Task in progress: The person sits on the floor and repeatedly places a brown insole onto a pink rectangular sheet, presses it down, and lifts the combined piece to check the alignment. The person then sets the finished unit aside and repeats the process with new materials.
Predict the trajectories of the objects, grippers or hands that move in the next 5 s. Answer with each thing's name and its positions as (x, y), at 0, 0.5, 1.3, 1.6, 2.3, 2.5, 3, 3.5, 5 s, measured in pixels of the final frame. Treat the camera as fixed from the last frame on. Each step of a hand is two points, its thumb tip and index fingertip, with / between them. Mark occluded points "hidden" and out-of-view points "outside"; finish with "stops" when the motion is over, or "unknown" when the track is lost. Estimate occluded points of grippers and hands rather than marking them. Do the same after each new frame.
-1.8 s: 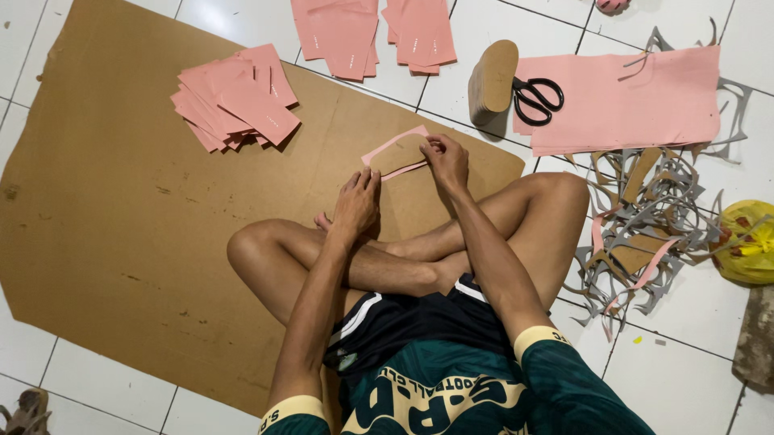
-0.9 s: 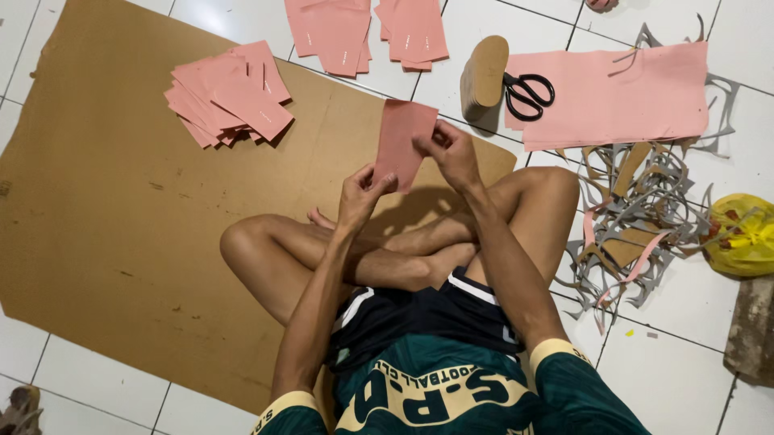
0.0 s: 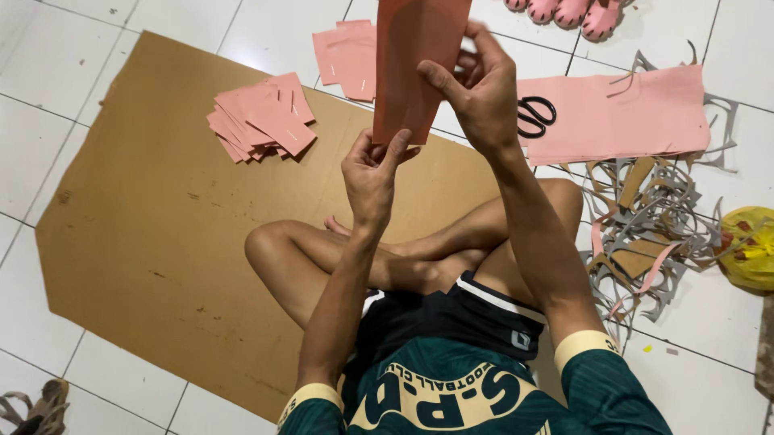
pink rectangular sheet: (414, 63) (380, 149) (423, 92) (427, 91) (429, 102) (433, 98) (426, 99) (419, 72) (402, 84)
left hand: (402, 135)/(401, 130) (388, 149)/(389, 147) (415, 152)/(415, 149) (416, 153)/(418, 145) (410, 156)/(410, 148) (414, 158)/(413, 147) (411, 152)/(408, 150) (412, 140)/(405, 134) (415, 147)/(412, 142)
right hand: (423, 64)/(440, 23) (418, 166)/(417, 155) (458, 47)/(465, 38) (461, 44)/(469, 27) (447, 70)/(449, 53) (449, 57)/(453, 39) (446, 64)/(450, 53) (445, 24)/(447, 7) (431, 88)/(429, 80)

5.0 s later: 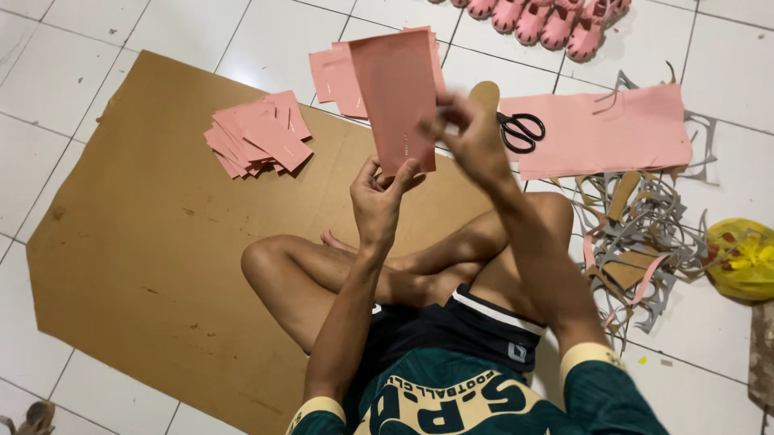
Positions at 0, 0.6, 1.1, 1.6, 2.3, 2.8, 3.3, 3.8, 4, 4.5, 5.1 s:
pink rectangular sheet: (397, 103) (399, 135) (409, 160) (402, 165) (420, 174) (418, 170) (393, 181) (410, 157) (409, 156) (401, 149) (377, 144)
brown insole with grey backing: hidden hidden hidden hidden (411, 181) (403, 162) (395, 145) hidden hidden hidden hidden
left hand: (410, 162)/(407, 158) (381, 166)/(394, 174) (392, 186)/(396, 185) (380, 190)/(393, 189) (404, 214)/(404, 193) (409, 222)/(378, 187) (386, 199)/(390, 193) (398, 201)/(402, 195) (398, 200)/(401, 194) (400, 197)/(401, 190) (361, 157)/(363, 150)
right hand: (425, 107)/(423, 99) (432, 157)/(424, 165) (440, 144)/(431, 141) (441, 142)/(431, 139) (423, 160)/(448, 121) (426, 162)/(432, 139) (416, 165)/(412, 156) (426, 119)/(427, 107) (425, 119)/(427, 108) (427, 104)/(430, 78) (410, 141)/(411, 138)

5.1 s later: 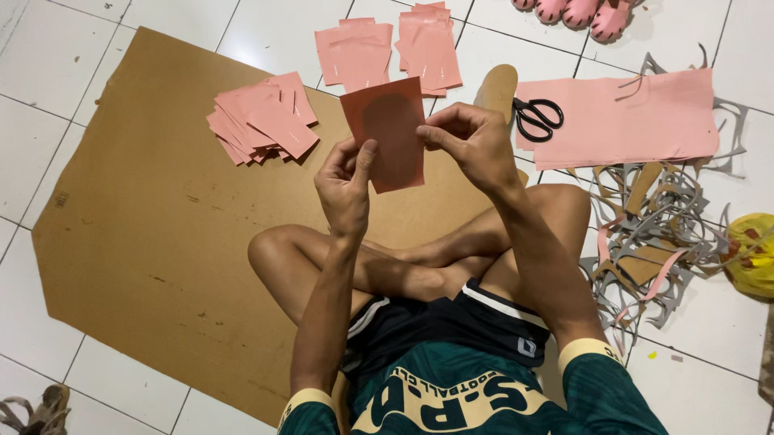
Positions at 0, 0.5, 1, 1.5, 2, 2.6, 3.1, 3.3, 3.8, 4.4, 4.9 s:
pink rectangular sheet: (388, 133) (386, 138) (417, 152) (422, 156) (421, 149) (418, 182) (418, 195) (415, 199) (421, 217) (438, 238) (439, 248)
brown insole with grey backing: hidden hidden (412, 160) (419, 162) (417, 153) hidden hidden hidden (409, 178) (430, 196) (434, 210)
left hand: (371, 146)/(372, 139) (364, 148)/(369, 138) (358, 171)/(402, 165) (395, 186)/(398, 172) (389, 192)/(386, 180) (397, 201)/(400, 179) (417, 199)/(409, 178) (414, 199)/(409, 182) (394, 214)/(391, 213) (408, 224)/(403, 226) (407, 233)/(406, 234)
right hand: (422, 130)/(424, 126) (435, 121)/(433, 111) (427, 145)/(441, 93) (440, 134)/(440, 109) (445, 114)/(445, 106) (443, 177)/(454, 145) (434, 170)/(435, 148) (435, 171)/(436, 155) (441, 225)/(445, 211) (453, 163)/(449, 139) (463, 149)/(476, 123)

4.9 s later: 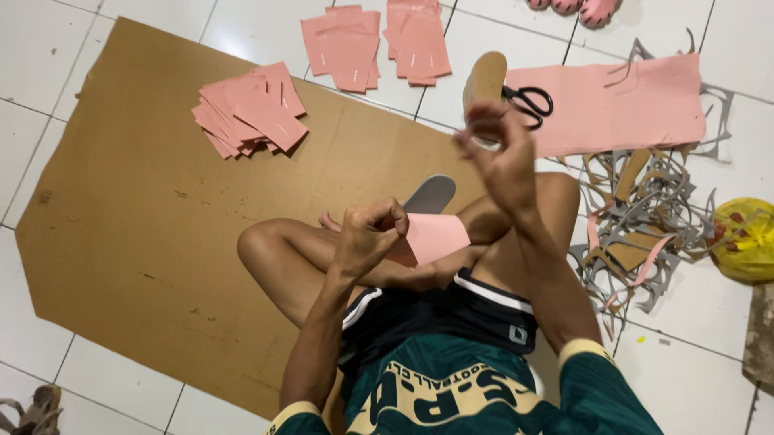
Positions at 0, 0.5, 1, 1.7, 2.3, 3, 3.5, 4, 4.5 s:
pink rectangular sheet: (431, 238) (431, 232) (398, 189) (403, 190) (437, 124) (429, 117) (406, 110) (386, 99) (385, 94)
brown insole with grey backing: (424, 201) (419, 200) (381, 164) hidden hidden hidden hidden hidden hidden
left hand: (398, 224)/(397, 225) (391, 227)/(392, 229) (368, 193)/(364, 188) (398, 184)/(378, 173) (381, 181)/(392, 165) (401, 187)/(404, 180) (392, 176)/(397, 172) (379, 166)/(384, 164) (364, 171)/(378, 152)
right hand: (452, 138)/(465, 111) (489, 122)/(492, 110) (428, 218)/(423, 202) (470, 130)/(445, 136) (472, 128)/(468, 126) (464, 111)/(460, 103) (439, 84)/(432, 91) (418, 76)/(416, 75) (419, 62)/(413, 66)

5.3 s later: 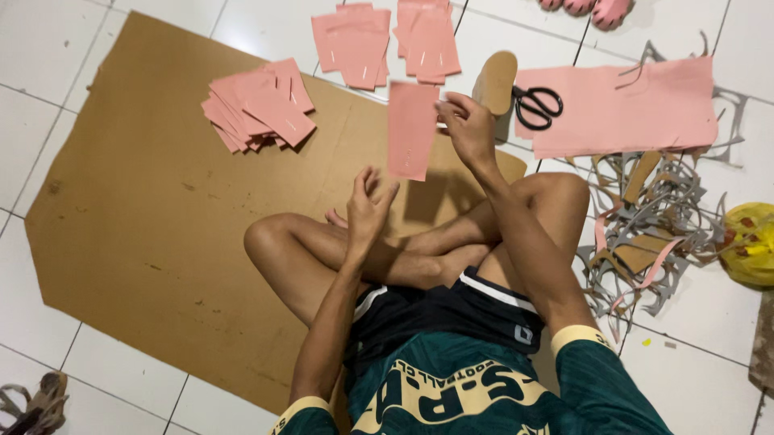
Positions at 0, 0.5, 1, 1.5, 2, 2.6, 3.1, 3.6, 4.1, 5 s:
pink rectangular sheet: (411, 130) (418, 156) (419, 157) (413, 154) (399, 144) (393, 155) (398, 160) (401, 149) (391, 143) (287, 106)
left hand: (394, 186)/(370, 167) (425, 231)/(425, 200) (432, 255)/(417, 209) (419, 195)/(415, 176) (394, 196)/(385, 164) (401, 211)/(384, 181) (406, 204)/(388, 171) (412, 192)/(404, 183) (382, 174)/(384, 171) (319, 149)/(303, 128)
right hand: (439, 104)/(444, 96) (382, 201)/(399, 163) (388, 179)/(407, 141) (476, 124)/(465, 109) (371, 193)/(383, 154) (385, 177)/(398, 139) (412, 159)/(429, 143) (428, 157)/(426, 154) (421, 175)/(417, 170) (441, 176)/(433, 175)

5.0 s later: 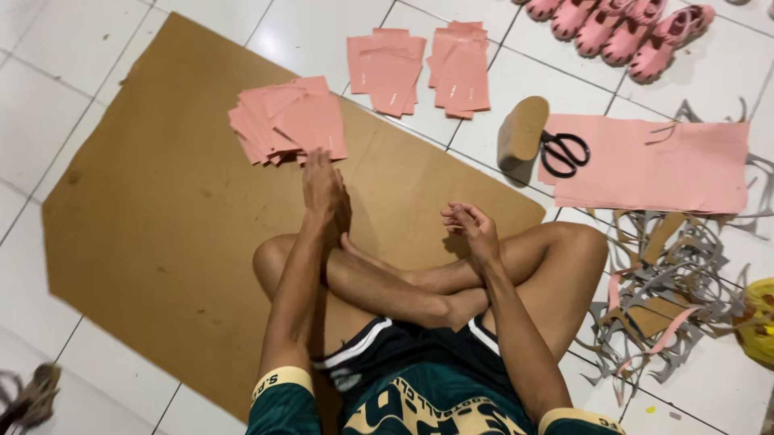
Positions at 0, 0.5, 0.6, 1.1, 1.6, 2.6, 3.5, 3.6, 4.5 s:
pink rectangular sheet: (313, 126) (295, 113) stops
brown insole: (527, 128) (527, 128) (528, 128) (543, 131) (519, 165) (491, 167) (484, 138) (487, 136) (473, 133)
pink rectangular sheet: hidden hidden hidden (460, 85) (460, 85) (458, 92) (457, 107) (449, 127) (407, 107)
narrow pile of pink sheets: (460, 69) (460, 69) (460, 69) (460, 69) (460, 69) (460, 69) (462, 87) (455, 108) (449, 118)
left hand: (338, 165)/(325, 143) (332, 151)/(319, 125) (354, 154)/(343, 133) (420, 146)/(412, 134) (445, 108)/(434, 97) (452, 100)/(421, 91) (453, 120)/(444, 113) (442, 143)/(425, 132) (402, 119)/(393, 119)
right hand: (458, 207)/(449, 205) (513, 164)/(538, 153) (505, 149)/(545, 130) (511, 159)/(557, 138) (482, 183)/(506, 179) (460, 189)/(479, 178) (466, 164)/(465, 161) (469, 162)/(470, 154) (460, 148)/(470, 140)

